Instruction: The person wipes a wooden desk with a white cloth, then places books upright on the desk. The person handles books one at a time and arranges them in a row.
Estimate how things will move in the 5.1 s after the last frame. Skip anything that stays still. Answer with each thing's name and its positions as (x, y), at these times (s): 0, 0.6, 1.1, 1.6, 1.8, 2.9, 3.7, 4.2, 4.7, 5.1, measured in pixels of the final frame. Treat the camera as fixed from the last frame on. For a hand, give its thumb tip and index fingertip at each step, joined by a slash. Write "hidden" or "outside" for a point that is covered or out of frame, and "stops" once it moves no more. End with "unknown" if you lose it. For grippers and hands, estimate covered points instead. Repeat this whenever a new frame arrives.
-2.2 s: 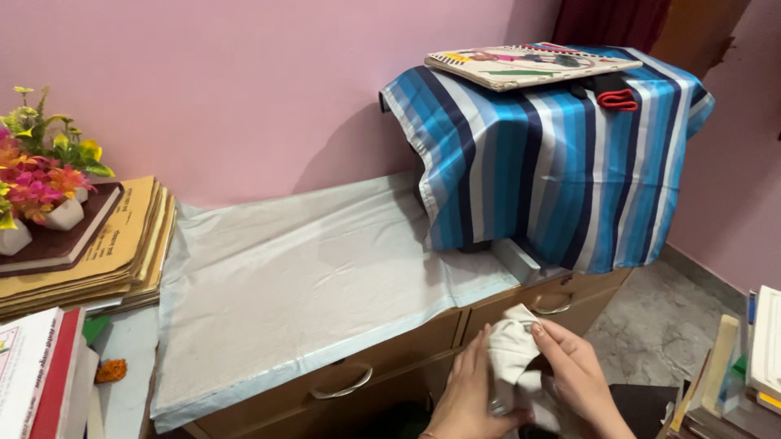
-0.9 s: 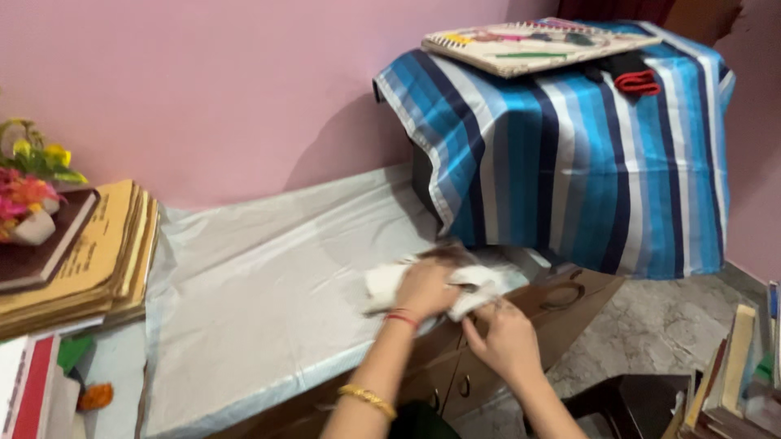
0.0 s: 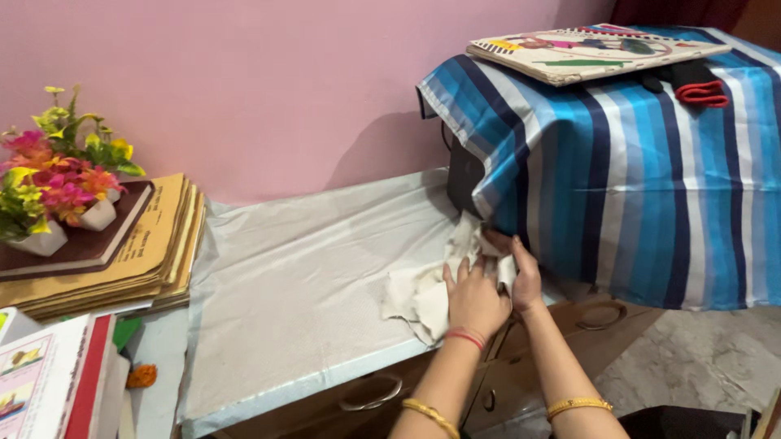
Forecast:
white wiping cloth: (437, 288) (248, 308) (396, 251) (217, 293) (341, 255) (234, 266) (213, 258) stops
left hand: (501, 288)/(492, 258) (276, 279)/(270, 267) (435, 242)/(424, 219) (255, 270)/(238, 260) (372, 251)/(369, 225) (243, 258)/(227, 252) (246, 251)/(225, 251) (248, 249)/(230, 250) (244, 244)/(228, 248) (242, 242)/(228, 248)
right hand: (516, 240)/(490, 236) (521, 240)/(493, 234) (513, 242)/(488, 237) (449, 262)/(457, 256) (437, 265)/(444, 241) (236, 232)/(239, 210) (199, 217)/(210, 221) (200, 217)/(204, 215) (196, 213)/(194, 206) (195, 205)/(196, 201)

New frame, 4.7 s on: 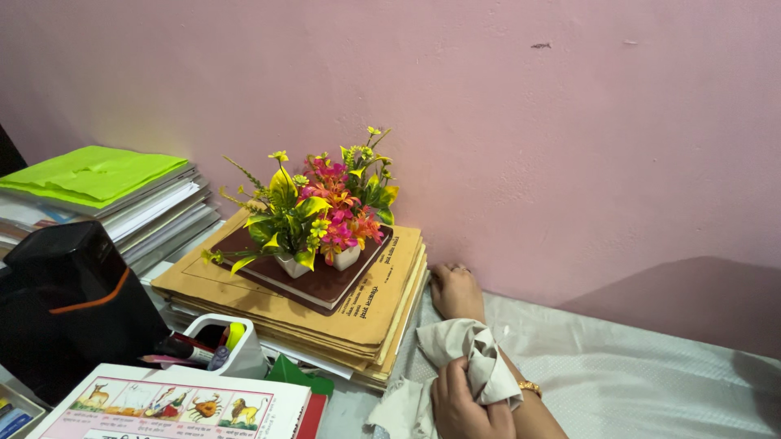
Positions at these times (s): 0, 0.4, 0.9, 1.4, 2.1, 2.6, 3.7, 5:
white wiping cloth: (449, 368) (449, 368) (447, 370) (449, 376) (465, 311) (462, 298) (678, 344) (702, 348)
left hand: (497, 370)/(471, 358) (499, 369)/(474, 360) (498, 370)/(474, 362) (486, 374)/(466, 360) (467, 331)/(464, 299) (462, 285)/(461, 266) (718, 333)/(728, 320) (768, 382)/(755, 377)
right hand: (434, 280)/(434, 271) (436, 270)/(438, 266) (430, 281)/(436, 270) (436, 301)/(441, 281) (494, 343)/(510, 311) (542, 324)/(544, 310) outside outside

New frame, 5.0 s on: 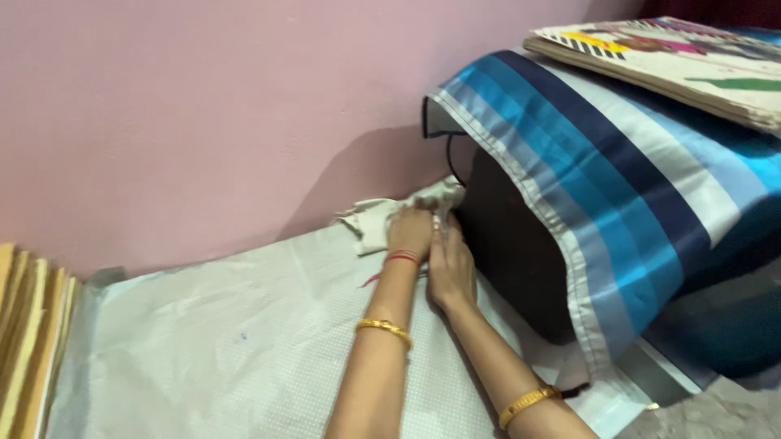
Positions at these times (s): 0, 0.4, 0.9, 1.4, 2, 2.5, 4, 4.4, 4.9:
white wiping cloth: (393, 217) (281, 250) (339, 234) (392, 226) (167, 284) (273, 266) (195, 300) (117, 356) (381, 322)
left hand: (434, 221)/(428, 220) (312, 233)/(311, 228) (358, 215)/(363, 213) (418, 214)/(420, 207) (193, 247)/(206, 231) (280, 248)/(289, 231) (224, 288)/(223, 260) (109, 363)/(117, 322) (397, 350)/(409, 308)
right hand: (440, 228)/(452, 213) (410, 232)/(432, 221) (430, 199)/(446, 193) (437, 202)/(453, 192) (430, 202)/(439, 195) (429, 203)/(436, 198) (419, 209)/(418, 214) (418, 215)/(416, 221) (410, 221)/(409, 230)

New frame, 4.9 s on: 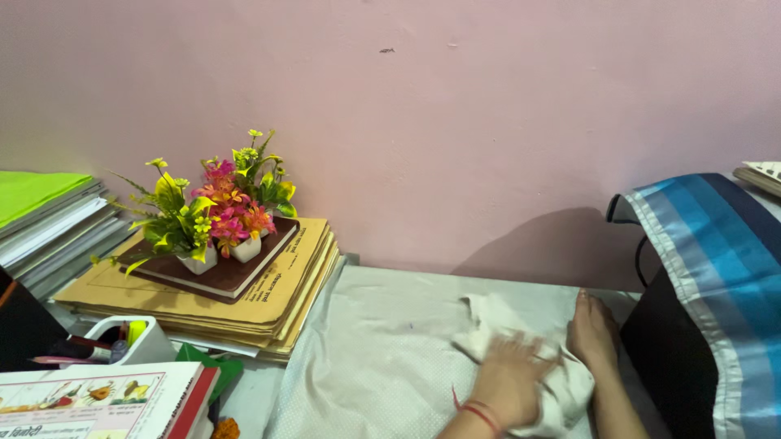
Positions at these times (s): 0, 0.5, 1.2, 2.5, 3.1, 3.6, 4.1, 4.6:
white wiping cloth: (525, 359) (428, 325) (373, 327) (466, 372) (384, 304) outside (469, 401) (470, 395)
left hand: (531, 386)/(554, 360) (422, 315)/(417, 292) (375, 346)/(378, 321) (278, 410)/(297, 395) (220, 420)/(262, 388) (240, 426)/(262, 393) (337, 422)/(326, 408) (380, 305)/(359, 284)
right hand: (580, 294)/(578, 304) (609, 288)/(600, 286) (594, 291)/(591, 293) (468, 404)/(472, 378) (388, 318)/(386, 302) outside (471, 427)/(467, 401) (473, 420)/(470, 393)

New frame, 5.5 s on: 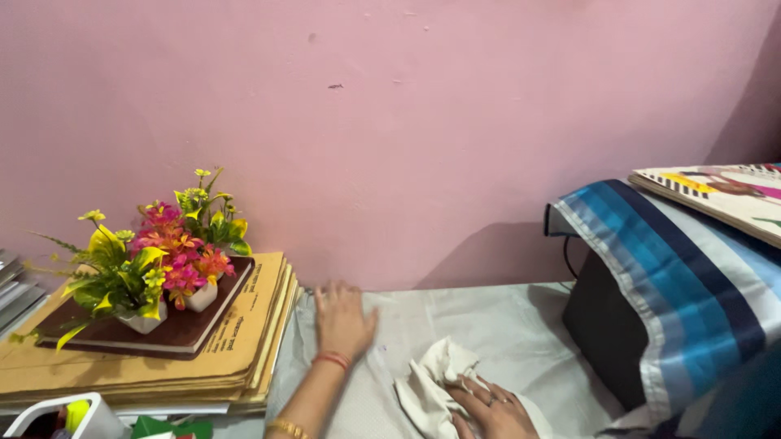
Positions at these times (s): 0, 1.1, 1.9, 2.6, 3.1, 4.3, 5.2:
white wiping cloth: (449, 384) (466, 401) (472, 387) (512, 295) (329, 362) outside (724, 394)
blue striped cover cloth: (686, 293) (686, 293) (686, 293) (686, 293) (686, 293) (686, 293) outside
left hand: (377, 308)/(353, 290) (344, 389)/(322, 379) (347, 390)/(329, 385) (344, 378)/(326, 375) (318, 374)/(285, 354) (372, 404)/(363, 375) outside/(687, 383)
right hand: (456, 418)/(451, 386) (487, 429)/(483, 406) (481, 422)/(481, 390) (501, 300)/(500, 291) (311, 383)/(314, 380) outside outside

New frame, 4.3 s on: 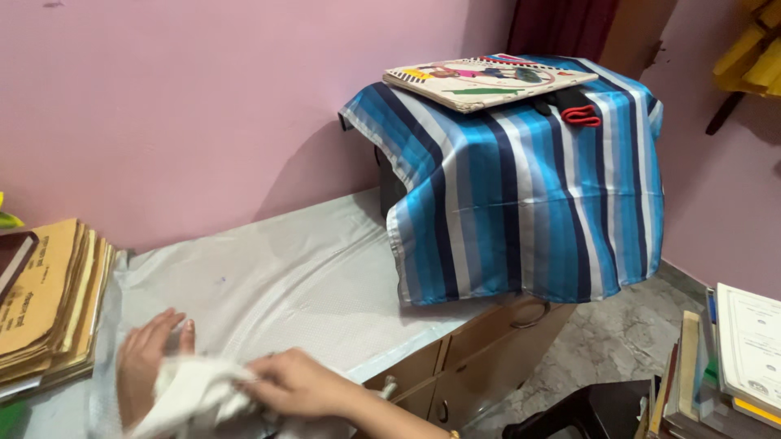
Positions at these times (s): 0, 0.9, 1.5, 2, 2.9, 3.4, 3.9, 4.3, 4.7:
white wiping cloth: (198, 393) (405, 226) (440, 273) (448, 295) (383, 213) (365, 215) (361, 223) (343, 240) (314, 234)
blue striped cover cloth: (522, 185) (543, 150) (542, 159) (539, 148) (516, 160) (497, 169) (497, 166) (494, 164) (486, 167)
left hand: (193, 337)/(180, 319) (400, 262)/(383, 226) (463, 280)/(474, 271) (515, 284)/(517, 274) (389, 190)/(386, 186) (358, 162)/(362, 157) (383, 219)/(380, 209) (337, 206)/(333, 200) (325, 224)/(319, 219)
right hand: (251, 391)/(239, 387) (526, 213)/(518, 188) (527, 237)/(519, 214) (551, 205)/(545, 178) (428, 242)/(473, 216) (428, 246)/(471, 220) (421, 240)/(466, 214) (424, 240)/(467, 218) (424, 255)/(474, 222)

